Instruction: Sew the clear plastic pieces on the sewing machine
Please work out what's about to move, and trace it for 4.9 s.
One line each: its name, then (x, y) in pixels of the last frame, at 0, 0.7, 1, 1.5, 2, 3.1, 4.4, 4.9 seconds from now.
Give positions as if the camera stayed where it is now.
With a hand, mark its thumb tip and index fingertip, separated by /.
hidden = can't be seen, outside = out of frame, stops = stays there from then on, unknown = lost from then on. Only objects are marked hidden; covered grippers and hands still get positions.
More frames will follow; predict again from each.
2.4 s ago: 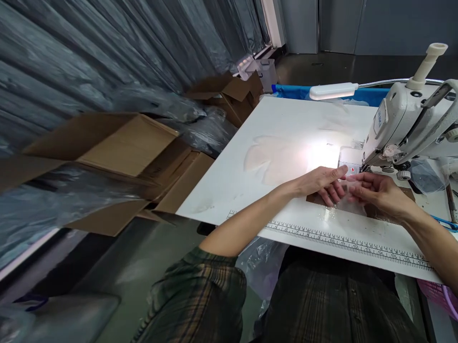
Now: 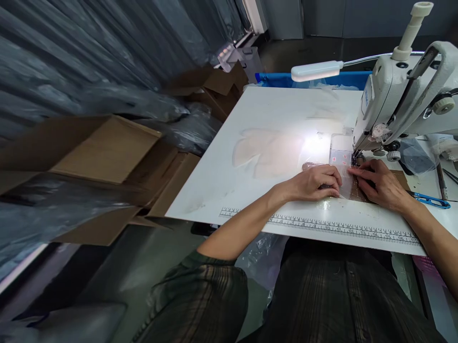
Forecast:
clear plastic piece: (344, 182) (344, 178) (343, 177) (344, 180) (345, 173) (341, 175) (341, 176) (341, 170)
left hand: (340, 193)/(336, 197) (340, 196)/(334, 200) (340, 195)/(334, 200) (344, 189)/(343, 183) (347, 170)/(347, 161) (347, 173)/(351, 161) (346, 185)/(348, 176) (349, 177)/(348, 167)
right hand: (358, 177)/(345, 170) (366, 173)/(355, 164) (372, 173)/(360, 168) (359, 186)/(347, 185) (361, 184)/(349, 178) (362, 183)/(349, 178) (363, 181)/(350, 174) (362, 179)/(350, 172)

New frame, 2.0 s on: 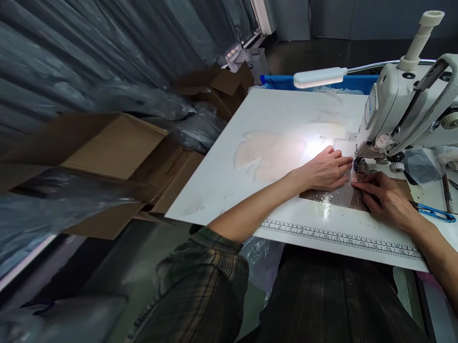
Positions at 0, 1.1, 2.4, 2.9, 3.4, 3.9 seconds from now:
clear plastic piece: (346, 181) (344, 184) (345, 186) (345, 179) (345, 171) (343, 171)
left hand: (349, 178)/(350, 167) (349, 180)/(354, 167) (347, 193)/(349, 183) (350, 184)/(350, 173) (350, 174)/(350, 163) (346, 184)/(342, 185)
right hand: (363, 192)/(350, 185) (364, 191)/(350, 185) (365, 189)/(351, 181) (364, 187)/(352, 179) (367, 184)/(356, 178) (370, 181)/(358, 175)

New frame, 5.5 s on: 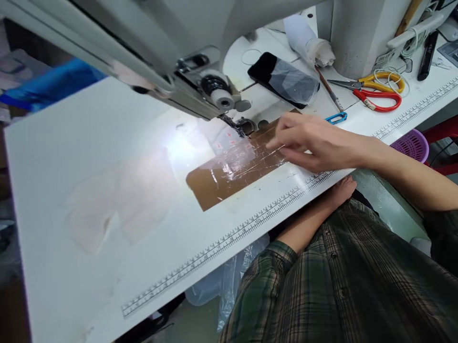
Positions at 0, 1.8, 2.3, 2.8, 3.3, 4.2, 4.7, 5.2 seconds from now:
clear plastic piece: (233, 152) (233, 152) (239, 149) (254, 142) (253, 144) (256, 144) (255, 143) (253, 140)
left hand: (356, 190)/(351, 186) (312, 229)/(315, 229) (198, 191)/(205, 188) (235, 157)/(244, 157) (224, 151)/(238, 155) (238, 152)/(248, 154) (235, 154)/(246, 159) (243, 164)/(246, 164)

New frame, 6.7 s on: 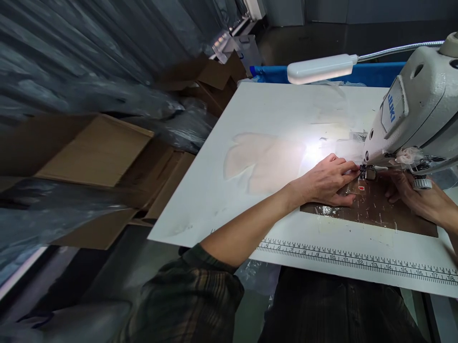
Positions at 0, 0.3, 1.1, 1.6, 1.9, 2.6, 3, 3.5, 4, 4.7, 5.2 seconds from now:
clear plastic piece: (348, 160) (348, 159) (347, 156) (338, 121) (331, 104) hidden hidden hidden hidden hidden hidden
clear plastic piece: hidden hidden hidden hidden hidden hidden hidden hidden hidden (274, 173) (269, 165)
left hand: (354, 197)/(357, 177) (354, 189)/(358, 172) (356, 187)/(358, 159) (345, 127)/(337, 132) (342, 116)/(340, 108) unknown
right hand: (387, 171)/(386, 195) (381, 184)/(383, 180) (380, 192)/(371, 179) (379, 194)/(369, 181) (378, 195)/(368, 180) (379, 193)/(372, 181) (376, 192)/(370, 182) (378, 192)/(371, 183) (378, 192)/(372, 183) (377, 193)/(373, 184) (378, 196)/(372, 189)

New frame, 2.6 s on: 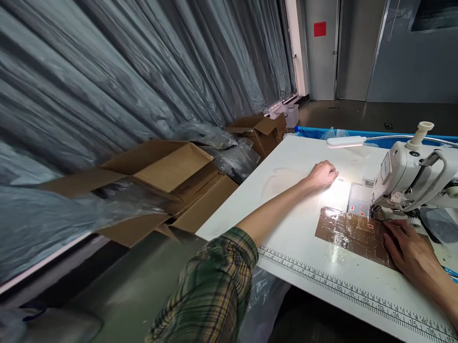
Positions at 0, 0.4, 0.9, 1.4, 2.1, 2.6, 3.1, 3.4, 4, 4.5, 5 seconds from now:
clear plastic piece: hidden hidden hidden hidden (300, 200) (298, 193) (367, 235) (377, 247) (368, 236) (370, 237) (364, 238)
right hand: (386, 232)/(381, 221) (384, 231)/(380, 222) (385, 231)/(380, 223) (385, 230)/(381, 223) (384, 232)/(382, 225) (384, 232)/(380, 228) (371, 247)/(358, 236) (384, 257)/(365, 247) (385, 229)/(382, 234) (391, 223)/(386, 231) (384, 248)/(382, 250)

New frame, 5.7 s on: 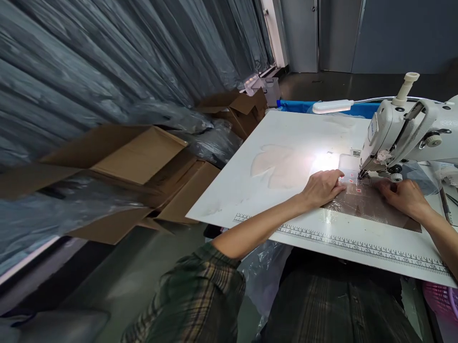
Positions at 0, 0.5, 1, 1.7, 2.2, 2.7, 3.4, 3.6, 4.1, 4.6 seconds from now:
clear plastic piece: (359, 199) (349, 193) (343, 194) (342, 195) (340, 196) (340, 195) (341, 196) (341, 195) (348, 196) (346, 193)
left hand: (345, 187)/(342, 181) (345, 169)/(338, 183) (338, 193)/(338, 179) (335, 183)/(331, 172) (336, 187)/(333, 178) (335, 185)/(332, 174) (335, 186)/(333, 175) (335, 181)/(333, 174) (356, 197)/(354, 194) (353, 188)/(357, 179)
right hand: (371, 182)/(390, 193) (355, 196)/(359, 194) (363, 198)/(354, 193) (368, 195)/(356, 189) (364, 199)/(353, 195) (366, 199)/(354, 195) (368, 207)/(354, 206) (367, 207)/(353, 207) (367, 206)/(354, 204) (365, 200)/(353, 194)

